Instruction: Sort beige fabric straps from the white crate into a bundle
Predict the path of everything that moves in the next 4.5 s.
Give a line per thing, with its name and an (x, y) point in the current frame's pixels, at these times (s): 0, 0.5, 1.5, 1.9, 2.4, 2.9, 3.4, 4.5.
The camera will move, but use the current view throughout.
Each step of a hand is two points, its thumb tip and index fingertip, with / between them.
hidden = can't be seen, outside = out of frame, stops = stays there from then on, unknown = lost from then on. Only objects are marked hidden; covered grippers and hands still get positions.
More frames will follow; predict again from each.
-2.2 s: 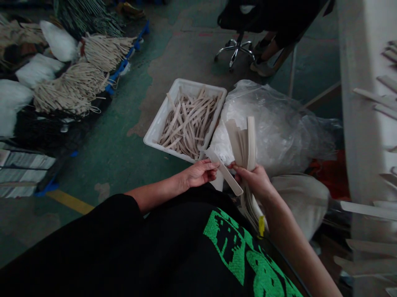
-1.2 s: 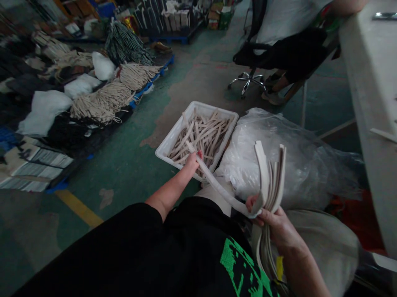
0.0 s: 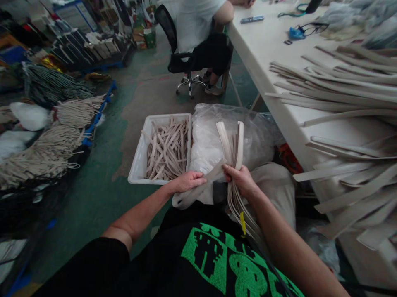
beige fabric strap: (202, 185) (202, 186) (180, 169) (132, 88) (170, 138) hidden hidden hidden
clear plastic sleeve: hidden hidden hidden hidden hidden hidden (145, 159) (211, 178)
left hand: (207, 181)/(201, 186) (211, 185)/(206, 187) (167, 162)/(160, 167) (134, 84)/(135, 87) (171, 148)/(169, 144) (192, 175)/(191, 181) (122, 141)/(125, 142) (220, 183)/(217, 178)
right hand: (222, 165)/(228, 173) (220, 167)/(227, 175) (226, 166)/(229, 172) (222, 165)/(226, 172) (220, 166)/(224, 173) (218, 168)/(220, 168) (219, 166)/(223, 175) (215, 173)/(214, 169)

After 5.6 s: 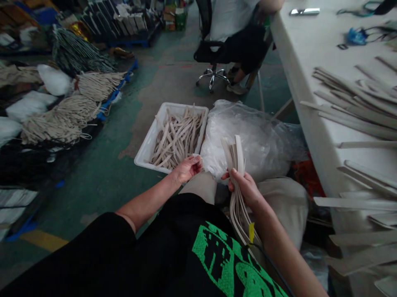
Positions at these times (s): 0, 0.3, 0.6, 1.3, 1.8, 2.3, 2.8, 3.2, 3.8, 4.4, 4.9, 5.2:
bundle of beige fabric straps: (238, 180) (232, 181) (228, 184) (226, 184) (227, 182) (223, 179) (216, 175) (218, 183) (216, 179) (211, 175) (215, 180) (212, 178)
beige fabric strap: hidden hidden hidden (204, 162) (209, 171) (199, 172) (194, 170) (201, 179) (205, 185) (207, 186) stops
clear plastic sleeve: (197, 159) (193, 150) (191, 147) (191, 149) (192, 161) (169, 165) (161, 157) (166, 156) (177, 154) (185, 161) (185, 158) (187, 165)
left hand: (202, 156)/(198, 161) (193, 142)/(192, 148) (189, 141)/(190, 145) (192, 143)/(191, 148) (197, 157)/(197, 162) (184, 158)/(185, 162) (189, 166)/(189, 169) (190, 166)/(189, 170) (191, 161)/(189, 167) (197, 166)/(195, 170) (192, 162)/(188, 167) (196, 166)/(194, 168)
right hand: (231, 168)/(226, 176) (223, 172)/(223, 183) (217, 178)/(222, 188) (215, 178)/(220, 187) (214, 176)/(216, 183) (210, 178)/(215, 182) (202, 175)/(208, 179) (204, 186)/(209, 190) (202, 180)/(209, 184) (202, 178)/(207, 181) (202, 182)/(209, 187) (201, 179)/(207, 184)

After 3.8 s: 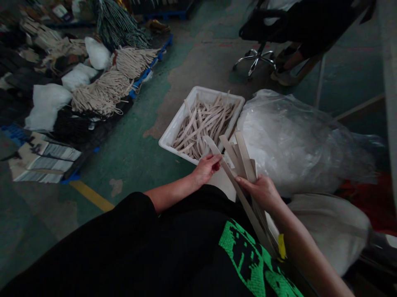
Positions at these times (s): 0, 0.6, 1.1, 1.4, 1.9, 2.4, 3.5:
bundle of beige fabric straps: (251, 180) (245, 174) (249, 180) (246, 177) (246, 179) (253, 182) (269, 184)
beige fabric strap: (236, 183) (238, 184) (240, 187) (238, 187) (238, 185) (237, 181) (218, 171)
clear plastic sleeve: (209, 144) (217, 153) (218, 150) (218, 158) (221, 159) (225, 163) (206, 157)
left hand: (225, 155)/(219, 160) (231, 162)/(225, 165) (225, 156)/(219, 160) (229, 161)/(225, 163) (229, 164)/(225, 166) (238, 174)/(232, 176) (196, 132)/(194, 132)
right hand: (234, 177)/(240, 183) (234, 175)/(237, 179) (234, 180)/(239, 186) (234, 176)/(238, 182) (234, 177)/(238, 182) (239, 174)/(240, 181) (257, 183)/(254, 188)

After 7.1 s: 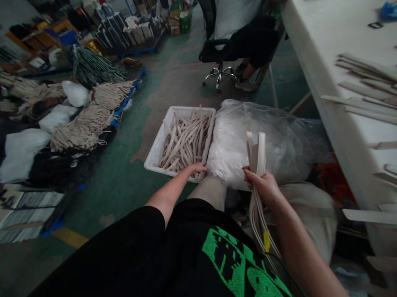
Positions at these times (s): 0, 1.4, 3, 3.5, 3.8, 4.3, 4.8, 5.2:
bundle of beige fabric straps: (257, 175) (257, 176) hidden hidden hidden (259, 179) (250, 185) (247, 183)
clear plastic sleeve: hidden (196, 157) hidden hidden hidden (223, 148) (215, 138) (210, 135)
left hand: (210, 170)/(209, 170) (199, 158)/(192, 160) (252, 172)/(245, 171) unknown

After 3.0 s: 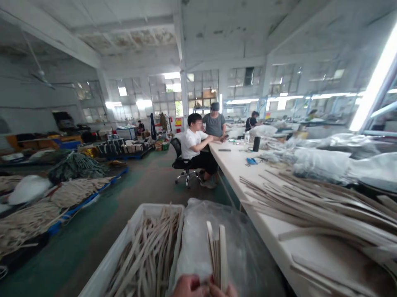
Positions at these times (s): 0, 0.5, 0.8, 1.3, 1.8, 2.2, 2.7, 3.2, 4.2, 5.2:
clear plastic sleeve: hidden hidden hidden (180, 253) (172, 241) (168, 238) (167, 239) (169, 238) (166, 239) (165, 243)

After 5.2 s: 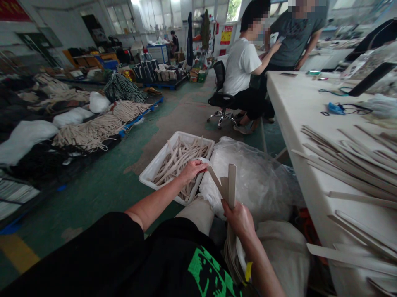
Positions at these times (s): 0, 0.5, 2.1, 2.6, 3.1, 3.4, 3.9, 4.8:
bundle of beige fabric straps: (231, 206) (231, 207) hidden hidden hidden (238, 207) (241, 206) (230, 209)
clear plastic sleeve: (204, 163) (202, 165) hidden hidden (223, 216) (222, 209) (225, 207) (205, 167)

